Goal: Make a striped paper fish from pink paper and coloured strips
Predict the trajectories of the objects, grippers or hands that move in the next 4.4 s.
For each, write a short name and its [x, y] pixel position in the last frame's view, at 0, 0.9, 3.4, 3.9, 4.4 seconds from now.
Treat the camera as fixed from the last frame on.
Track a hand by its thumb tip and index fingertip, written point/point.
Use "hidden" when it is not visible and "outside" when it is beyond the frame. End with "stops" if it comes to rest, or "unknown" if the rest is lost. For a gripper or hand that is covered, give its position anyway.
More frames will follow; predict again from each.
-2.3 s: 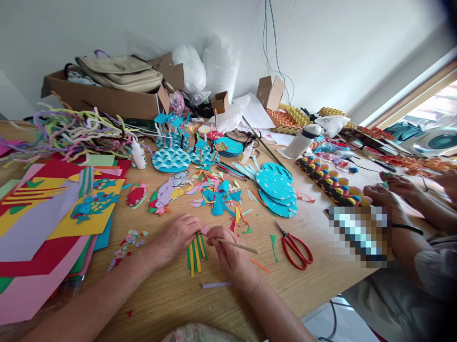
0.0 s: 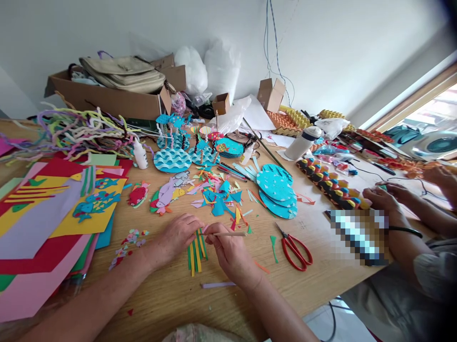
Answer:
thin wooden stick: [224, 234] [236, 242] [268, 242] stops
small glue bottle with yellow label: [248, 152] [248, 152] [248, 152] [249, 152] [261, 154]
right hand: [212, 235]/[205, 238] [217, 240]/[209, 246] [253, 171]/[255, 167] [245, 154]/[246, 154] [254, 165]/[256, 162]

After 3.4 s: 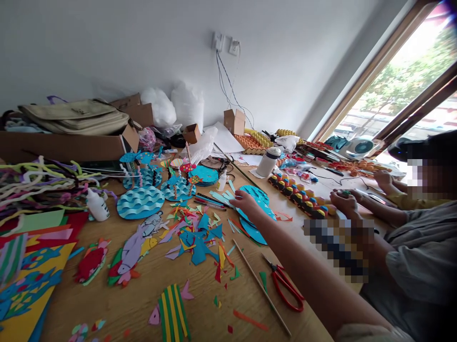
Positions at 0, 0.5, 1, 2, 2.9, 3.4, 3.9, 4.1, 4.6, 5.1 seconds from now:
small glue bottle with yellow label: [222, 181] [223, 179] [231, 188] [219, 340] [221, 285] [205, 290] [194, 289] stops
right hand: [230, 200]/[231, 194] [220, 181]/[222, 180] [227, 198]/[230, 193] outside/[222, 296] [222, 283]/[226, 265] [192, 297]/[199, 280] [184, 296]/[193, 284] [184, 297]/[192, 285] [182, 296]/[192, 288] [180, 297]/[191, 289]

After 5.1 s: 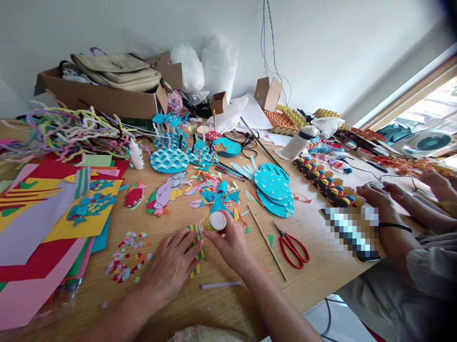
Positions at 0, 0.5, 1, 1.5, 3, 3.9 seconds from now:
small glue bottle with yellow label: [215, 222] [214, 225] [220, 222] [217, 222] [219, 223] [214, 235]
left hand: [194, 256]/[202, 244] [195, 257]/[202, 244] [195, 258]/[203, 244] [196, 258]/[202, 244] [195, 257]/[203, 244] [207, 247]/[208, 220]
right hand: [203, 230]/[212, 227] [204, 232]/[213, 231] [209, 228]/[216, 224] [204, 228]/[212, 226] [208, 229]/[214, 222] [228, 245]/[223, 231]

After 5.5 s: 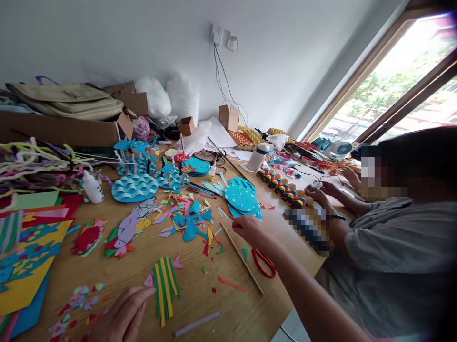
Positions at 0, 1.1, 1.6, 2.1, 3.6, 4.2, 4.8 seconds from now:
right hand: [236, 229]/[232, 233] [239, 261]/[227, 262] [244, 299]/[237, 308] [233, 286]/[224, 293] [214, 233]/[212, 235] [213, 231]/[208, 232] [218, 232]/[211, 229]

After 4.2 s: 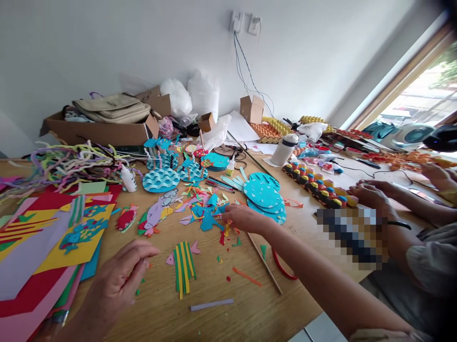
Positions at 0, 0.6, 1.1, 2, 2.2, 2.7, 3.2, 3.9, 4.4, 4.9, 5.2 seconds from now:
red-handled scissors: [283, 265] [283, 265] [283, 265] [283, 265] [283, 265] [283, 265] [283, 265] [283, 265] [283, 265] [283, 265] [283, 255]
yellow paper scrap: hidden [229, 226] [229, 230] [228, 231] [228, 231] [228, 231] [228, 231] [232, 226] [221, 240] [209, 243] [202, 242]
left hand: [147, 257]/[159, 252] [174, 246]/[181, 249] [197, 274]/[207, 284] [173, 265]/[187, 271] [176, 263]/[191, 265] [161, 291]/[176, 297] [187, 276]/[198, 285] [204, 267]/[208, 271] [227, 238]/[223, 244] [214, 239]/[210, 245] [210, 245]/[205, 246]
right hand: [230, 223]/[225, 225] [235, 225]/[228, 222] [235, 228]/[231, 225] [197, 280]/[196, 278] [195, 279]/[194, 275] [198, 287]/[194, 291] [248, 227]/[241, 228] [238, 227]/[235, 228] [220, 247]/[224, 246] [264, 251]/[263, 251] [289, 257]/[289, 259]

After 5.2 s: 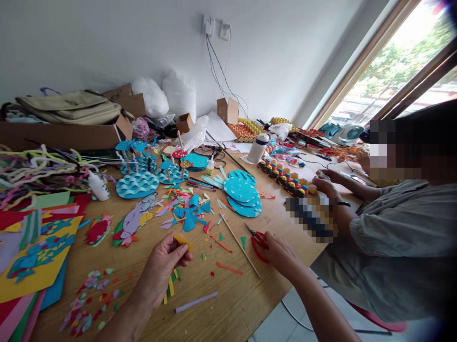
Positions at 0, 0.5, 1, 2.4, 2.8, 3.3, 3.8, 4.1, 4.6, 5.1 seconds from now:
red-handled scissors: [259, 243] [222, 271] [198, 272] [192, 267] [195, 264] [195, 265] [197, 267] [199, 270] [202, 270] [207, 270]
yellow paper scrap: [184, 242] [176, 239] [171, 237] [168, 239] [171, 242] [172, 244] [172, 246] [174, 248] [179, 252] [182, 254]
left hand: [192, 244]/[187, 246] [184, 243]/[180, 247] [180, 240]/[179, 240] [178, 243]/[180, 244] [177, 243]/[178, 245] [181, 248]/[181, 250] [182, 251]/[183, 251] [183, 253]/[184, 255] [188, 256]/[186, 257] [190, 257]/[189, 263]
right hand: [265, 244]/[265, 246] [219, 278]/[223, 272] [195, 270]/[205, 274] [194, 264]/[202, 270] [197, 263]/[202, 270] [197, 267]/[202, 273] [199, 269]/[202, 275] [201, 272]/[204, 278] [199, 273]/[205, 280] [202, 274]/[208, 282]

